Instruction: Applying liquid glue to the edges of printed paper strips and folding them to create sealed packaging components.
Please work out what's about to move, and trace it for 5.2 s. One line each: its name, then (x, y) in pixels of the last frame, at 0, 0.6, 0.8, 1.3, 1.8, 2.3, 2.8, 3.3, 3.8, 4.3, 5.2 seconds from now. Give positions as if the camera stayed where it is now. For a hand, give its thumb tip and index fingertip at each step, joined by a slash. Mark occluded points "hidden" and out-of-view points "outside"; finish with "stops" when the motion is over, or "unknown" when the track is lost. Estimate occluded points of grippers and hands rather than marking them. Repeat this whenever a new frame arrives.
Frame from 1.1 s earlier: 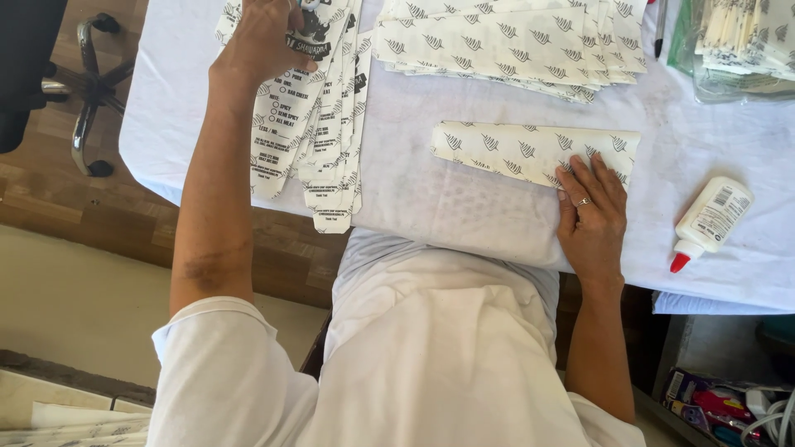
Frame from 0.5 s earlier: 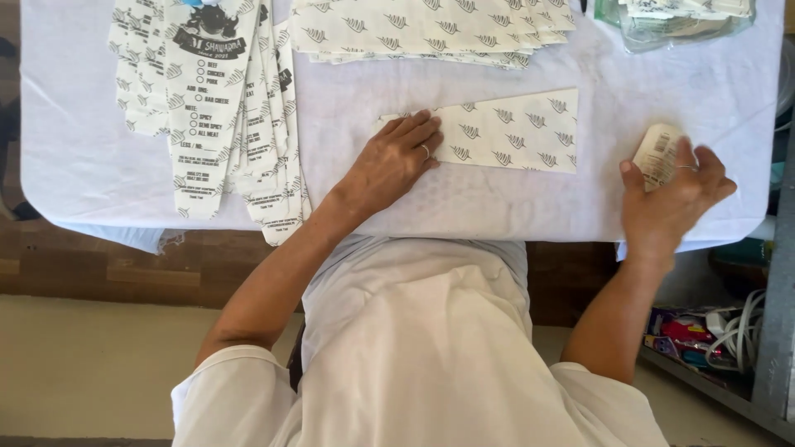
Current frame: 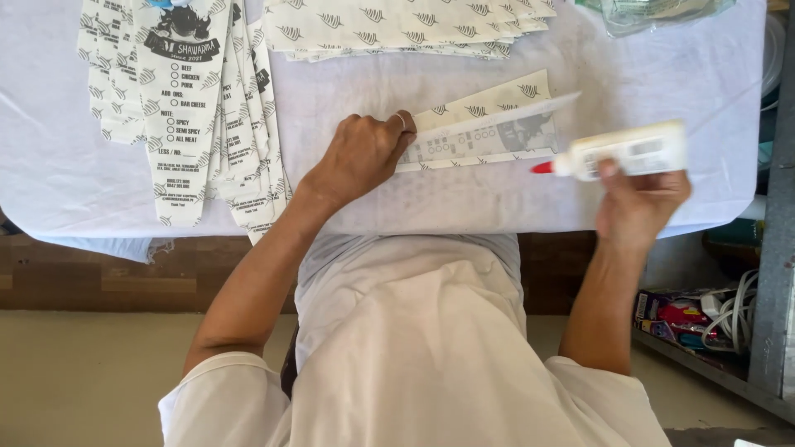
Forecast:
white glue bottle with red tip: (621, 151) (628, 145) (643, 148) (515, 147) (459, 138) (624, 144) (629, 148) stops
tapered leaf-print paper sleeve: (470, 130) (470, 130) (473, 130) (468, 127) (459, 117) (455, 132) (458, 132) (462, 131) (452, 132) (452, 133) (192, 112)
left hand: (407, 133)/(398, 135) (404, 128)/(401, 134) (403, 128)/(399, 134) (402, 117)/(402, 125) (405, 123)/(403, 130) (420, 157)/(417, 134) (426, 159)/(422, 132) (415, 152)/(420, 129) (432, 179)/(391, 115) (463, 241)/(448, 151) (154, 145)/(151, 140)
right hand: (598, 161)/(634, 142) (606, 146)/(649, 152) (622, 149)/(662, 163) (497, 157)/(534, 146) (457, 150)/(483, 130) (621, 134)/(649, 115) (499, 154)/(501, 144) (487, 135)/(510, 75) (480, 142)/(510, 72) (481, 156)/(518, 77) (392, 59)/(389, 43)

